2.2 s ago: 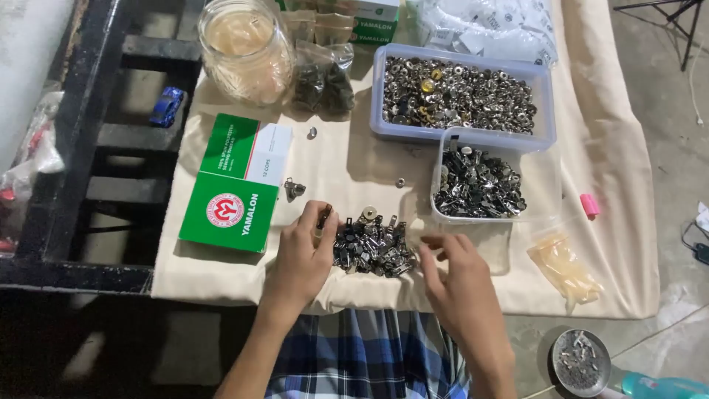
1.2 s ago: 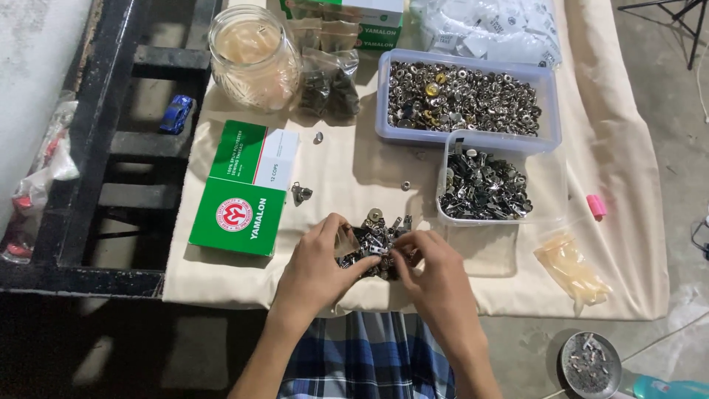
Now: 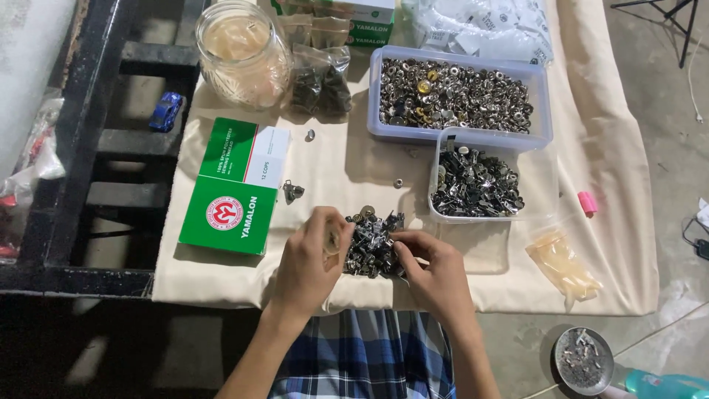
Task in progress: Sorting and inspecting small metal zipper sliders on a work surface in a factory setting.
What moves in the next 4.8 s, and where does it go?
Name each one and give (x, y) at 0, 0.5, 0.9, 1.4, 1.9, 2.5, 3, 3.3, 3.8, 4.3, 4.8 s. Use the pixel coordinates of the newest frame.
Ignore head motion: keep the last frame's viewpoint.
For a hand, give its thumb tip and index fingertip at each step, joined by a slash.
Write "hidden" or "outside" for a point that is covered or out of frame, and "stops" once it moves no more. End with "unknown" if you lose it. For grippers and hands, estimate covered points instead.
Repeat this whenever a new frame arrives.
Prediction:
small zip bag filled with zipper sliders: (331, 241) (347, 253) (329, 237) (339, 248) (338, 249) (338, 247) (329, 243) (315, 232) (346, 255) (340, 251) (348, 261)
left hand: (350, 228)/(341, 226) (369, 258)/(371, 235) (354, 226)/(352, 221) (361, 249)/(355, 233) (362, 268)/(353, 242) (353, 272)/(338, 233) (350, 247)/(355, 237) (349, 235)/(341, 214) (364, 271)/(354, 256) (359, 263)/(355, 242) (359, 265)/(360, 257)
right hand: (397, 245)/(390, 235) (385, 252)/(382, 237) (381, 260)/(383, 247) (400, 251)/(398, 239) (390, 267)/(378, 262) (390, 258)/(391, 249) (410, 254)/(401, 242) (410, 257)/(404, 244) (403, 255)/(398, 246) (399, 256)/(394, 244) (405, 253)/(394, 244)

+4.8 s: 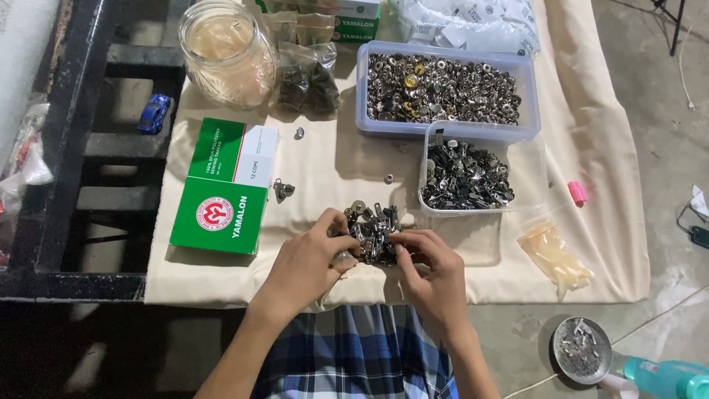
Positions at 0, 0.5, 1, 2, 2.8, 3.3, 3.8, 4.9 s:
small zip bag filled with zipper sliders: (342, 257) (346, 244) (336, 232) (344, 236) (344, 242) (351, 245) (351, 239) (343, 233)
left hand: (353, 261)/(354, 253) (376, 249)/(375, 233) (364, 236)/(358, 212) (361, 231)/(358, 221) (368, 239)/(371, 225) (379, 260)/(369, 213) (366, 263)/(367, 209) (354, 236)/(356, 212)
right hand: (398, 248)/(387, 240) (383, 244)/(380, 231) (399, 237)/(399, 217) (367, 235)/(368, 222) (392, 233)/(393, 232) (394, 233)/(394, 231) (401, 235)/(381, 227) (361, 232)/(363, 225)

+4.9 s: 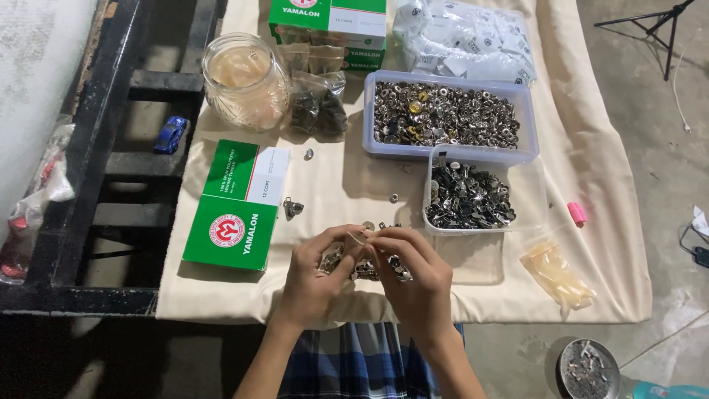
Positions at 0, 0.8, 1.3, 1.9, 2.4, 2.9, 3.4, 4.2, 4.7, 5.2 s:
small zip bag filled with zipper sliders: (352, 250) (354, 226) (321, 136) (345, 126) (334, 127) (330, 115) stops
loose pile of metal zipper sliders: (367, 263) (367, 263) (367, 263) (367, 263) (367, 263) (367, 263) (396, 254) (391, 262) (372, 264) (372, 264)
left hand: (362, 253)/(363, 230) (332, 220)/(346, 207) (320, 241)/(308, 175) (343, 161)/(335, 129) (343, 137)/(325, 124) (351, 136)/(318, 115) (397, 266)/(380, 230) (389, 272)/(392, 248) (343, 217)/(342, 199) (280, 53)/(263, 89)
right hand: (368, 250)/(370, 243) (371, 223)/(366, 216) (333, 123)/(329, 118) (388, 180)/(386, 178) (377, 239)/(379, 231) (384, 234)/(383, 228) (418, 182)/(423, 165) (408, 264)/(406, 240) (407, 263)/(400, 243) (403, 262)/(398, 243)

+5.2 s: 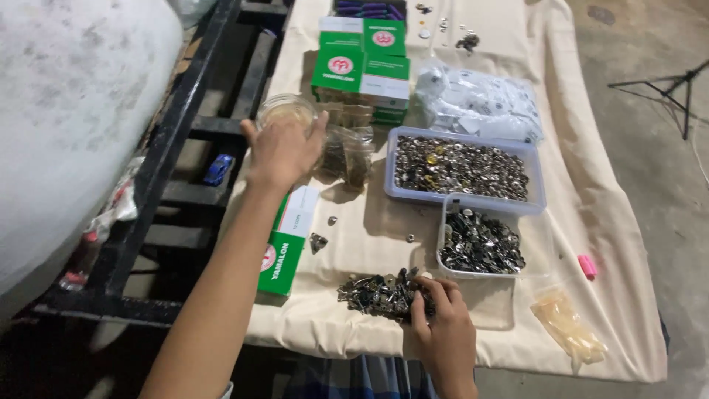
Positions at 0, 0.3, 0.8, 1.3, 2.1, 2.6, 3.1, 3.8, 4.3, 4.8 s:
empty clear zip bag: hidden hidden hidden (281, 110) (384, 303) (397, 274) (401, 270) (401, 274) (395, 277) (388, 281)
left hand: (324, 111)/(304, 137) (306, 114)/(303, 137) (292, 123)/(301, 122) (284, 101)/(290, 91) (398, 291)/(397, 280) (389, 273)/(387, 246) (378, 264)/(378, 258) (383, 265)/(380, 258) (372, 258)/(368, 264) (362, 253)/(349, 277)
right hand: (418, 297)/(414, 279) (418, 297)/(417, 279) (418, 294)/(418, 278) (417, 295)/(417, 279) (405, 300)/(409, 279) (424, 283)/(422, 283) (424, 286)/(432, 267) (425, 284)/(428, 282) (423, 285)/(427, 290) (414, 291)/(419, 295)

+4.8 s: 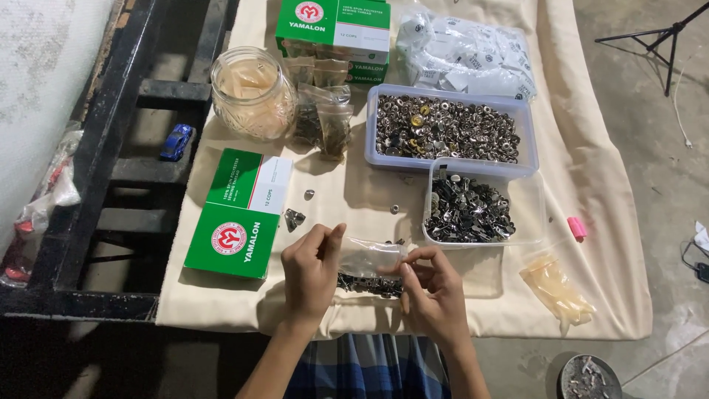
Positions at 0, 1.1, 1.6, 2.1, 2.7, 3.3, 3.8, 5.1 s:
empty clear zip bag: (371, 258) (374, 259) (368, 261) (373, 260) (393, 254) (368, 200) (373, 231) (361, 200)
left hand: (341, 230)/(328, 257) outside (567, 326)/(547, 332) outside (402, 256)/(412, 246) (389, 211)/(385, 174) (388, 248)/(395, 214) (378, 208)/(375, 202)
right hand: (399, 267)/(405, 271) (399, 277)/(400, 279) (397, 280)/(398, 279) (399, 277)/(400, 271) (397, 274)/(402, 264) (377, 257)/(376, 242) (399, 251)/(406, 238) (400, 261)/(402, 256)

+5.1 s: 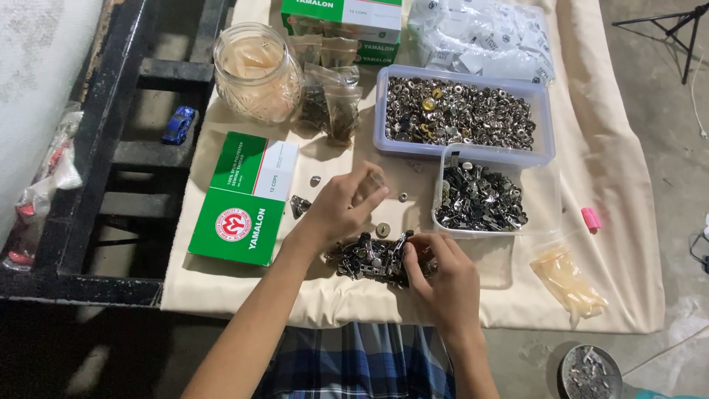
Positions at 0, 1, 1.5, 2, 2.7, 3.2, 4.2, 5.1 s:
empty clear zip bag: (369, 186) (362, 232) (363, 248) (339, 236) (326, 239) (327, 228) (372, 252) (373, 252)
left hand: (386, 195)/(383, 188) (381, 234)/(364, 219) (371, 256)/(365, 244) (354, 232)/(354, 208) (310, 204)/(342, 210) (350, 244)/(341, 200) (392, 267)/(390, 236) (393, 270)/(387, 232)
right hand: (408, 250)/(410, 244) (419, 251)/(420, 257) (431, 254)/(429, 250) (440, 259)/(430, 256) (392, 258)/(391, 245) (417, 263)/(414, 245) (433, 258)/(437, 246) (429, 250)/(424, 247)

